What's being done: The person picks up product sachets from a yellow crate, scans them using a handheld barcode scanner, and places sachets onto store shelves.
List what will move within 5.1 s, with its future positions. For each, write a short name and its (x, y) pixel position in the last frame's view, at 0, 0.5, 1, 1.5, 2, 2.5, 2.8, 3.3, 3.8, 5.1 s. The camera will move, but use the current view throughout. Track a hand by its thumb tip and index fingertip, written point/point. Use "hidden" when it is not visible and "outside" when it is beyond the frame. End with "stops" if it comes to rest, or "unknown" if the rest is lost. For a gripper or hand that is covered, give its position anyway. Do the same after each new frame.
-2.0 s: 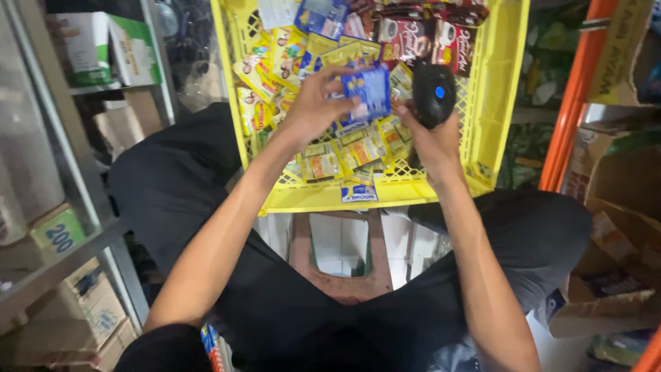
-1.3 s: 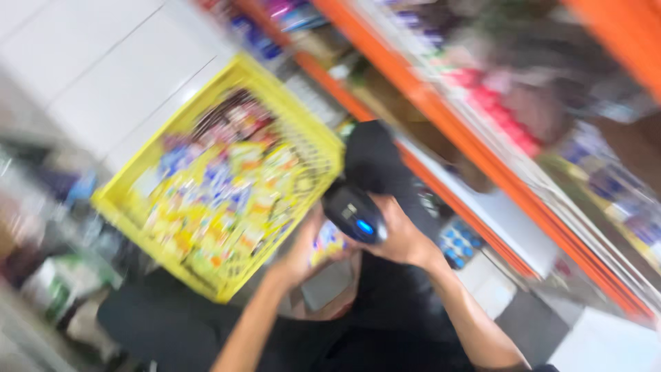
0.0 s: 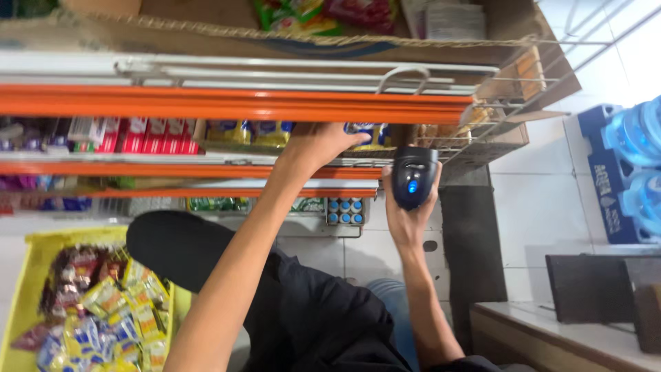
black handheld barcode scanner: (413, 178) (202, 279) (67, 301) (145, 287) (103, 268) (105, 307) (104, 313) (96, 323) (83, 271) (467, 189)
blue and yellow Indomilk sachet: hidden (125, 306) (125, 306) (109, 301) (88, 294) (58, 305) (67, 298) (65, 309) (75, 305) (413, 145)
left hand: (369, 136)/(354, 99) (143, 287)/(128, 283) (93, 342)/(74, 339) (99, 315)/(86, 309) (65, 319)/(35, 305) (54, 328)/(24, 317) (68, 322)/(35, 311) (70, 330)/(37, 318) (63, 328)/(49, 309) (421, 143)/(408, 118)
right hand: (387, 168)/(406, 157) (187, 308)/(185, 304) (69, 337)/(68, 326) (146, 312)/(156, 305) (100, 298)/(110, 281) (105, 331)/(116, 322) (101, 339)/(116, 330) (92, 347)/(106, 338) (75, 298)/(72, 270) (442, 187)/(457, 183)

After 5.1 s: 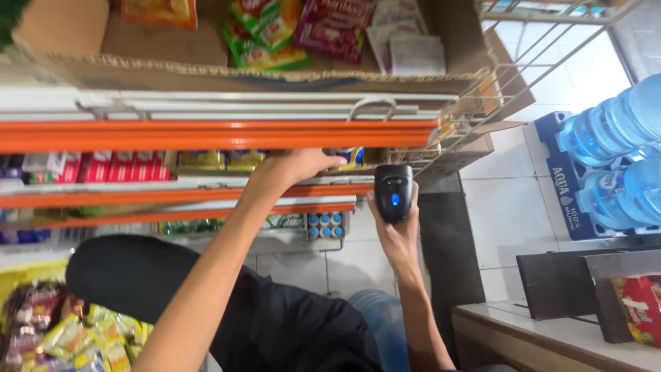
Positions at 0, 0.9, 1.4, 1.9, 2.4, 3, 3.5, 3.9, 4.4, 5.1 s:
black handheld barcode scanner: (393, 192) (383, 190) (262, 258) outside outside outside (9, 358) outside (12, 364) (18, 334)
left hand: (348, 154)/(337, 132) (345, 167)/(336, 150) (181, 280)/(173, 263) outside outside outside outside outside outside outside
right hand: (370, 193)/(384, 188) (358, 194)/(377, 183) (231, 264)/(230, 263) (17, 353)/(36, 340) (49, 366)/(4, 369) (3, 371)/(7, 350) outside/(11, 370) outside outside/(9, 369) (24, 362)/(31, 347)

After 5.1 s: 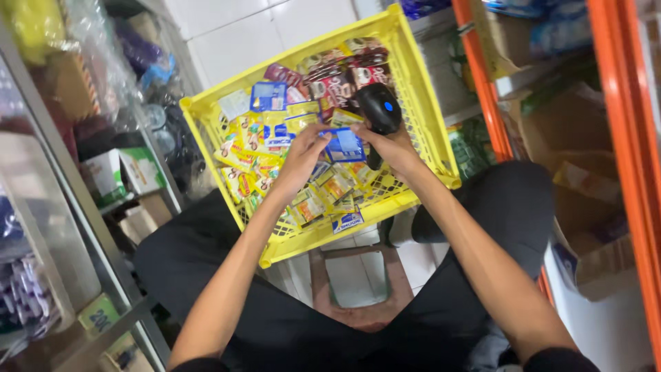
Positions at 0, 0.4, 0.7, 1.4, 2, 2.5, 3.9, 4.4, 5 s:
black handheld barcode scanner: (378, 107) (429, 146) (589, 363) outside outside outside (368, 204) (371, 216) (374, 217)
blue and yellow Indomilk sachet: (343, 146) (379, 160) (520, 323) outside outside outside hidden hidden hidden
blue and yellow Indomilk sachet: (319, 153) (319, 153) (319, 153) (319, 153) (319, 153) (319, 153) (319, 153) (319, 153) (317, 137)
left hand: (328, 138)/(331, 132) (384, 204)/(373, 143) (513, 348)/(528, 303) outside outside outside (333, 187)/(324, 168) (314, 162)/(322, 132) (310, 159)/(317, 142)
right hand: (355, 129)/(365, 123) (398, 168)/(409, 154) (539, 359)/(548, 350) outside outside outside (391, 217)/(379, 197) (388, 226)/(381, 208) (395, 228)/(385, 209)

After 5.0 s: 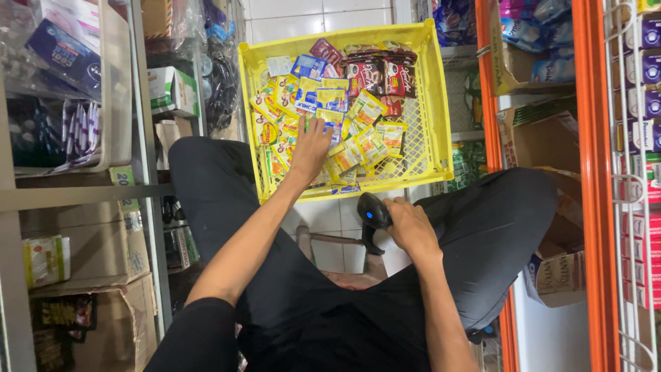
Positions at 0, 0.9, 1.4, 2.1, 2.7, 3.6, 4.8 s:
black handheld barcode scanner: (373, 212) (423, 182) (385, 191) (391, 179) outside outside outside
blue and yellow Indomilk sachet: (329, 127) (346, 135) (335, 149) (336, 153) outside outside outside
left hand: (319, 147)/(329, 131) (349, 129)/(355, 141) (331, 108)/(352, 140) (343, 132)/(349, 153) outside outside outside
right hand: (391, 225)/(384, 205) (408, 190)/(413, 190) (372, 203)/(377, 207) (370, 197)/(378, 200) outside outside outside

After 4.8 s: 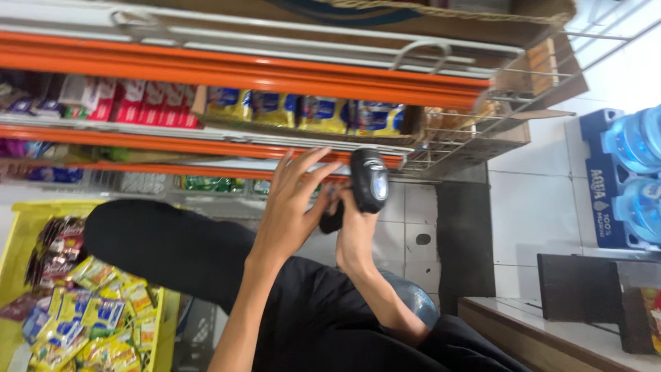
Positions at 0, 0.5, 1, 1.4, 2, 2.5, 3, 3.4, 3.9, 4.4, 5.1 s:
black handheld barcode scanner: (369, 180) (160, 264) (120, 248) (139, 247) (127, 276) (116, 296) (121, 275) (136, 252) (119, 250) (248, 220) (409, 188)
blue and yellow Indomilk sachet: (103, 313) (103, 313) (103, 313) (92, 286) (93, 284) (91, 290) (94, 293) (129, 287) (118, 289) (199, 221) (340, 152)
left hand: (333, 191)/(341, 166) (89, 320)/(80, 313) (157, 299)/(164, 302) (132, 309)/(104, 287) (78, 288)/(65, 277) (76, 290)/(66, 280) (92, 298)/(67, 277) (124, 300)/(97, 271) (107, 296)/(104, 272) (193, 240)/(191, 209) (339, 163)/(336, 138)
right hand: (342, 189)/(345, 185) (150, 294)/(152, 285) (122, 274)/(125, 265) (149, 271)/(142, 264) (131, 292)/(129, 280) (122, 297)/(113, 292) (123, 286)/(120, 274) (134, 283)/(142, 269) (108, 284)/(121, 267) (219, 243)/(222, 224) (367, 185)/(375, 178)

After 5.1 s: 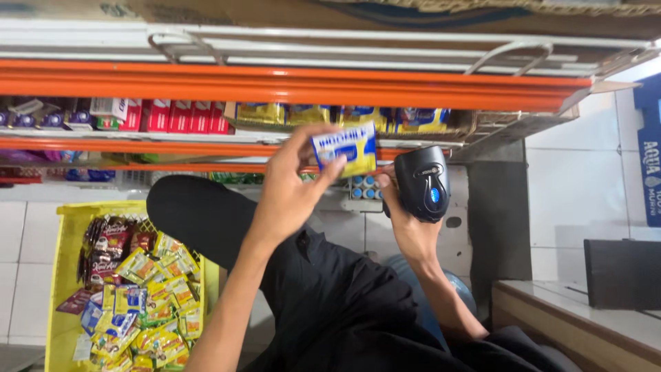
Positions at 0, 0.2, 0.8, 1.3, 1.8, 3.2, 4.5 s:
black handheld barcode scanner: (422, 183) (441, 176) (410, 188) (171, 262) (111, 264) (116, 290) (178, 286)
blue and yellow Indomilk sachet: (345, 151) (365, 129) (316, 123) hidden hidden hidden hidden
blue and yellow Indomilk sachet: (129, 300) (129, 300) (129, 300) (129, 300) (129, 300) (125, 280) (168, 246)
left hand: (345, 163)/(340, 136) (346, 111)/(341, 98) (338, 138)/(320, 105) (106, 314)/(89, 310) (117, 312)/(88, 303) (84, 304)/(74, 292) (136, 251)/(110, 220)
right hand: (378, 183)/(386, 175) (401, 172)/(406, 169) (372, 189)/(378, 186) (167, 286)/(169, 256) (128, 264)/(117, 257) (133, 283)/(120, 282) (165, 292)/(146, 275)

